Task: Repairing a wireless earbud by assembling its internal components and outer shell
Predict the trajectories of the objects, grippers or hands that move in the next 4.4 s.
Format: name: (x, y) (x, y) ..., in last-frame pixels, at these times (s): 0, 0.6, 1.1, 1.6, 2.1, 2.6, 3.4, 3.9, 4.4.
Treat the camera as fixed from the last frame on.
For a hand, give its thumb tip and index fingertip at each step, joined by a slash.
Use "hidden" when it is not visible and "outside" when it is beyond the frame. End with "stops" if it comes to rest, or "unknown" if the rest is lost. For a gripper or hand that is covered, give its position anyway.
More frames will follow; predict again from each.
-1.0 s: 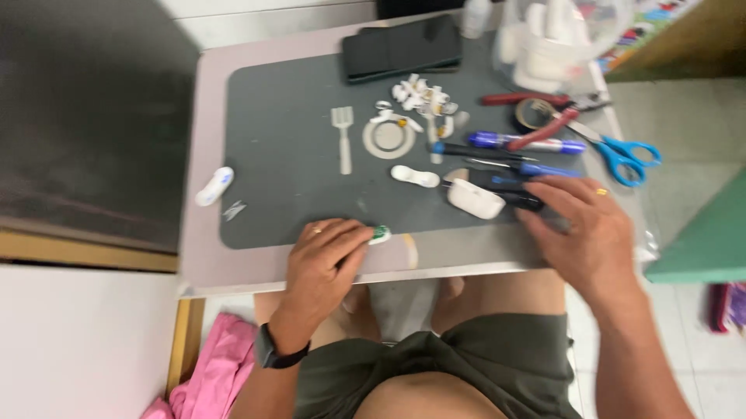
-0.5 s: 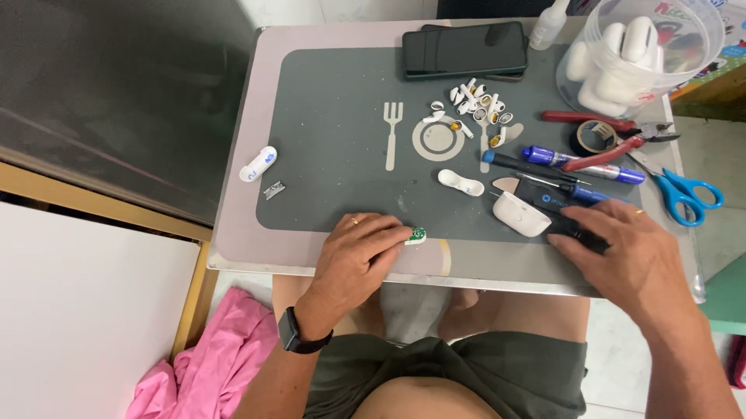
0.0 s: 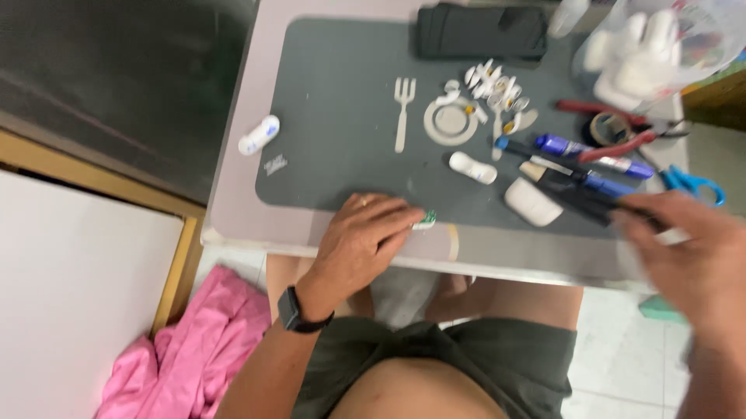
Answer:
black precision screwdriver: (624, 211) (664, 225) (516, 118) (491, 104) (540, 151) (513, 218) (503, 217) stops
right hand: (622, 217)/(624, 204) (650, 216)/(665, 199) (519, 118)/(523, 94) (492, 104)/(489, 79) (550, 150)/(561, 124) (524, 210)/(535, 193) (509, 210)/(518, 196) stops

